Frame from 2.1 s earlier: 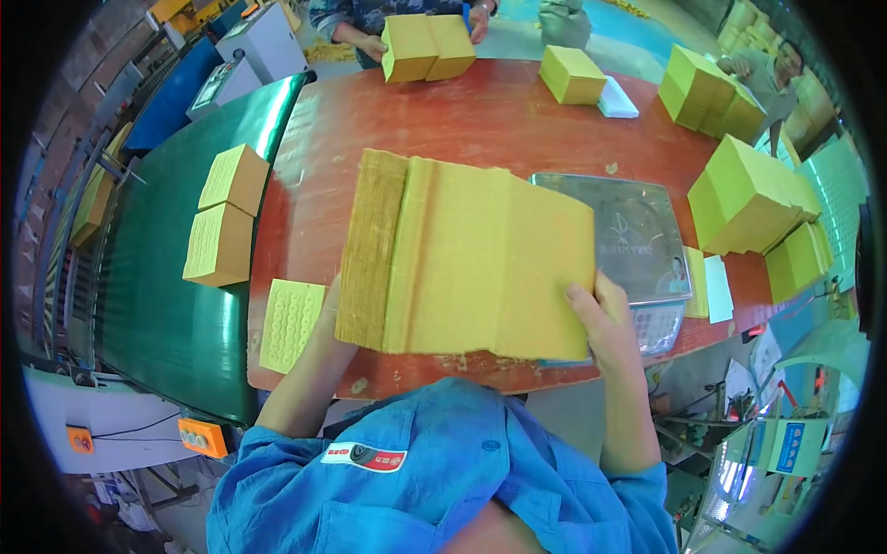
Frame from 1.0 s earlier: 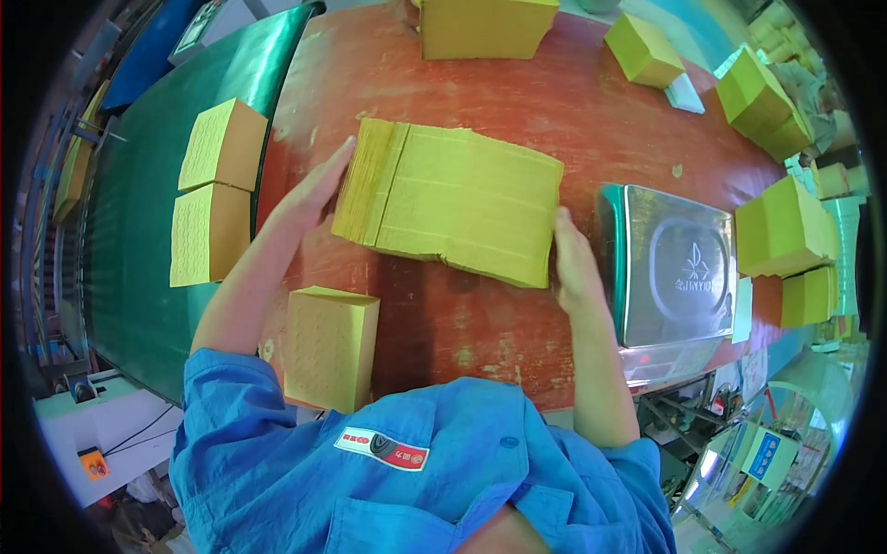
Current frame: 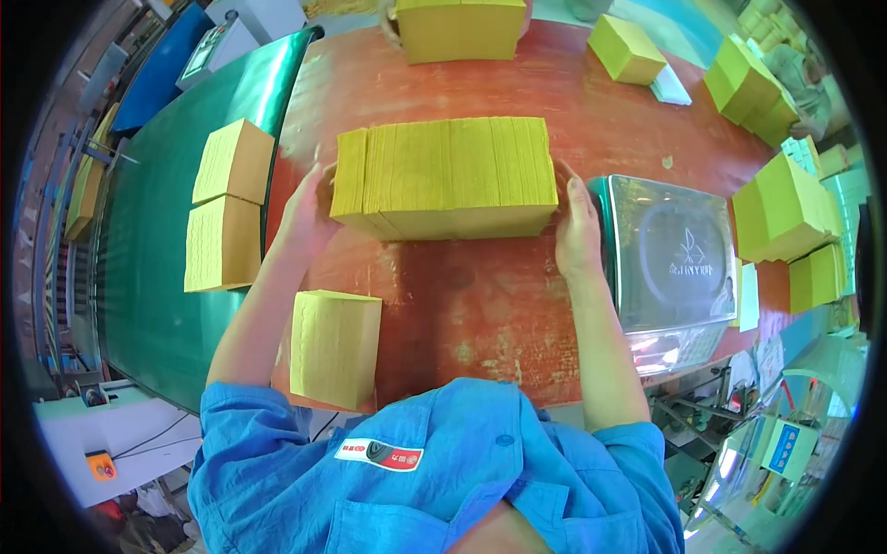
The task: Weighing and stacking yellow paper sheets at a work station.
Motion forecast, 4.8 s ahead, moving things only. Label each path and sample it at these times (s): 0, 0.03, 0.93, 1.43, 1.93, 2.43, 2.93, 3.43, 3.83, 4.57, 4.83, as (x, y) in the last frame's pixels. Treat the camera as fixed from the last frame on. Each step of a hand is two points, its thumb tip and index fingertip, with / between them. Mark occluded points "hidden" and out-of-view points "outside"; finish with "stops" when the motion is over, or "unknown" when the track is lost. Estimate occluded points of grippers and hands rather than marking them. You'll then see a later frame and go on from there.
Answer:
tall yellow paper stack: (443, 177) (441, 178) (687, 328) (775, 356) (789, 308) (784, 280) (807, 277) (812, 275) (809, 284) stops
left hand: (323, 166)/(352, 158) (323, 173)/(348, 164) (807, 314)/(827, 225) (805, 293)/(784, 296) (799, 259)/(787, 270) (789, 253)/(782, 257) (812, 264)/(800, 263) (819, 260)/(805, 260) (761, 321)/(757, 324) (476, 491)/(497, 467) (429, 475)/(445, 459)
right hand: (577, 179)/(560, 162) (576, 181)/(558, 165) (640, 283)/(616, 255) (745, 375)/(730, 361) (781, 333)/(766, 321) (776, 290)/(762, 287) (790, 316)/(785, 307) (776, 322)/(779, 312) (815, 345)/(805, 355) (617, 427)/(598, 443) (572, 412)/(555, 426)

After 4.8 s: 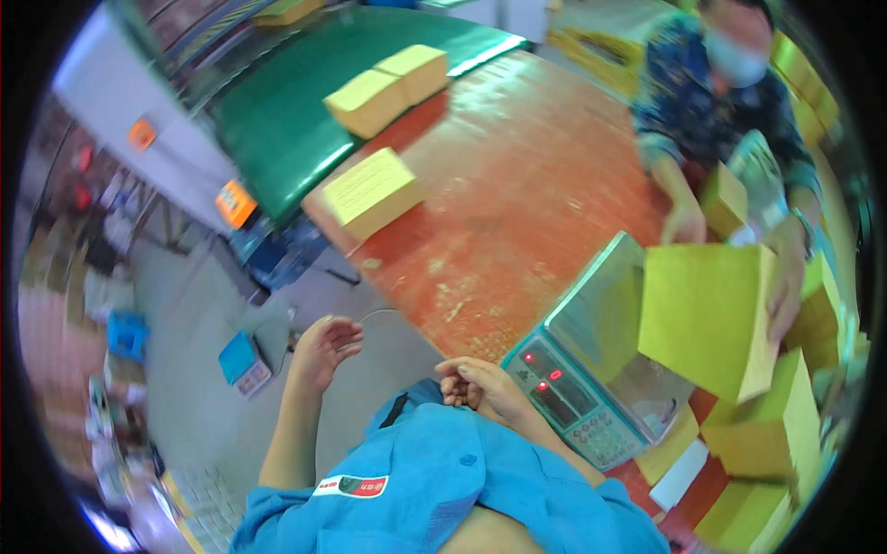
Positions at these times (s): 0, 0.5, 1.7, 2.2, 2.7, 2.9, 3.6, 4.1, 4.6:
left hand: (327, 319)/(348, 325) (383, 260)/(388, 284) (662, 478)/(662, 481) (686, 431)/(689, 418) (703, 413)/(697, 387) (714, 419)/(705, 388) (699, 421)/(684, 390) (719, 406)/(720, 373) (708, 419)/(703, 392)
right hand: (460, 366)/(439, 367) (432, 334)/(417, 328) (598, 529)/(593, 517) (688, 499)/(679, 486) (779, 507)/(778, 494) unknown

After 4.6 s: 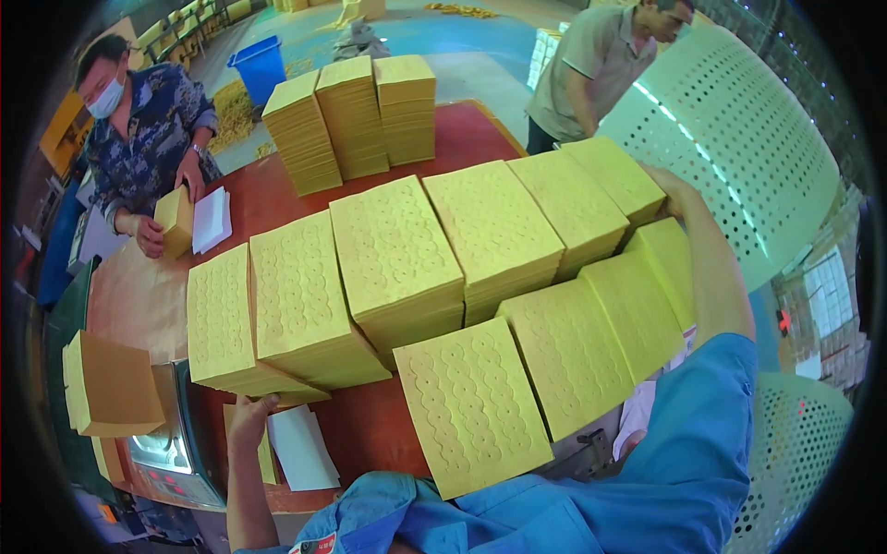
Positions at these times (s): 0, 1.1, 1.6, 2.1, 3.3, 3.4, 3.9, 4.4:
tall yellow paper stack: (471, 406) (471, 406) (471, 406) (471, 406) (471, 406) (471, 406) (471, 406) (464, 378)
long row of yellow paper stacks: (416, 256) (424, 265) (421, 252) (396, 215) (399, 179) (399, 181) (384, 160) (384, 160)
left hand: (273, 397)/(264, 374) (287, 402)/(279, 384) (276, 376)/(265, 354) (268, 326)/(261, 308) (262, 278)/(248, 255) (261, 284)/(246, 261) (335, 376)/(352, 357) (409, 409)/(432, 402)
right hand: (637, 163)/(630, 183) (642, 189)/(637, 205) (639, 177)/(635, 194) (604, 151)/(599, 167) (582, 135)/(579, 151) (585, 128)/(583, 144) (704, 187)/(701, 195) (698, 256)/(681, 263)

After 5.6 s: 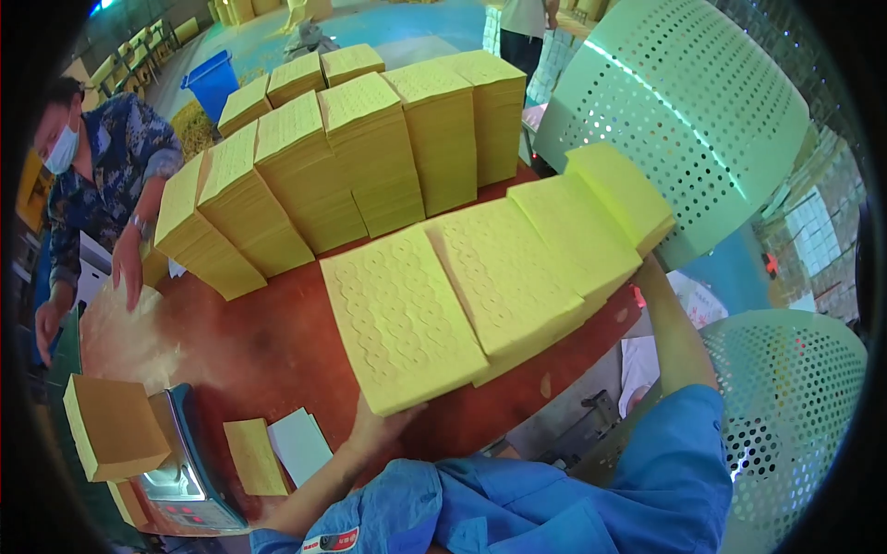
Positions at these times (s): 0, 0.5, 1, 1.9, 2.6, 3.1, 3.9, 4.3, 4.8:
tall yellow paper stack: (402, 319) (377, 248) (346, 270) stops
short row of yellow paper stacks: (568, 242) (514, 199) (505, 217) stops
short yellow paper stack: (127, 503) (127, 503) (127, 503) (127, 503) (134, 499) (132, 469) stops
medium yellow paper stack: hidden (91, 457) (91, 457) (91, 457) (91, 457) (91, 457) (107, 470) (147, 523) (158, 533)
left hand: (424, 403)/(417, 376) (384, 328)/(351, 279) (341, 444)/(316, 409) outside (131, 510)/(129, 501) (106, 460)/(97, 446) (97, 463)/(93, 461) (139, 517)/(124, 505) (146, 533)/(135, 520)
right hand: (626, 229)/(611, 226) (408, 129)/(396, 136) (474, 163)/(462, 164) outside (186, 546)/(189, 545) (167, 518)/(169, 516) (169, 527)/(167, 523) (189, 541)/(189, 532) (174, 543)/(173, 532)

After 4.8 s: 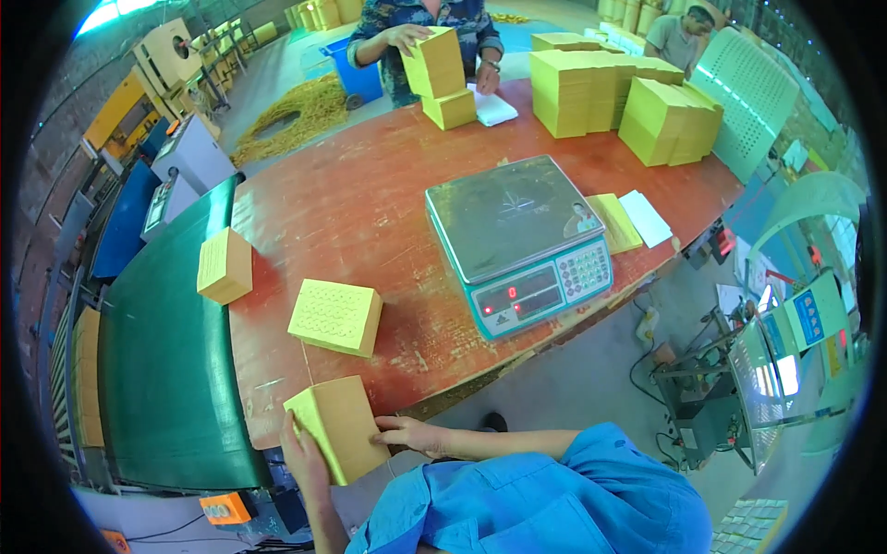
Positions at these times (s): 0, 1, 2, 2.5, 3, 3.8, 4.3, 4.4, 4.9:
short yellow paper stack: (335, 317) (335, 317) (339, 283) (348, 258) stops
medium yellow paper stack: (337, 428) (504, 188) (506, 201) stops
medium yellow paper stack: (224, 266) (224, 266) (228, 268) (318, 365) (337, 401) (340, 420) (335, 421) (331, 406) (496, 126)
left hand: (304, 434)/(285, 413) (475, 265)/(494, 258) (239, 277)/(212, 254) (316, 404)/(300, 348) (305, 453)/(321, 438) (327, 442)/(331, 424) (301, 461)/(308, 436) (302, 457)/(293, 423) (429, 121)/(434, 130)
right hand: (375, 438)/(362, 426) (519, 236)/(509, 185) (335, 324)/(309, 311) (310, 317)/(301, 295) (344, 389)/(342, 375) (354, 412)/(355, 388) (368, 381)/(366, 361) (381, 367)/(378, 347) (526, 130)/(506, 134)

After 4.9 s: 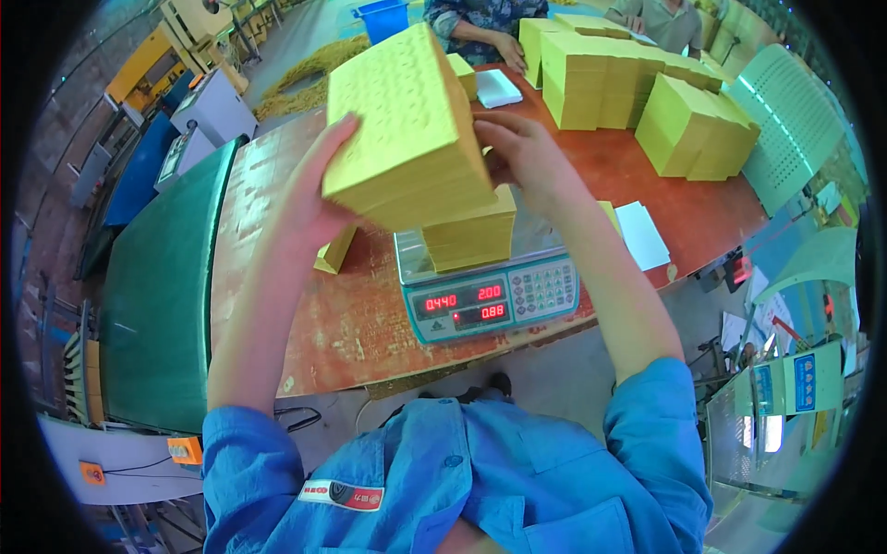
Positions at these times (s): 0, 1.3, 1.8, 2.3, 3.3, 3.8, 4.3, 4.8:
short yellow paper stack: (334, 251) (334, 251) (334, 251) (334, 251) (321, 236) (317, 257) (317, 249) (308, 250)
medium yellow paper stack: (406, 132) (456, 144) (452, 156) stops
left hand: (347, 122)/(372, 125) (380, 139)/(406, 145) (289, 234)/(296, 217) (268, 340)/(255, 331) (327, 210)/(309, 192) (321, 231)/(310, 205) (313, 273)/(306, 256) (305, 281)/(299, 264)
right hand: (479, 129)/(464, 130) (524, 137)/(503, 138) (598, 180)/(577, 175) (579, 352)/(569, 345) (560, 368)/(547, 362) (549, 359)/(534, 353) (596, 324)/(583, 319) (606, 287)/(596, 285)

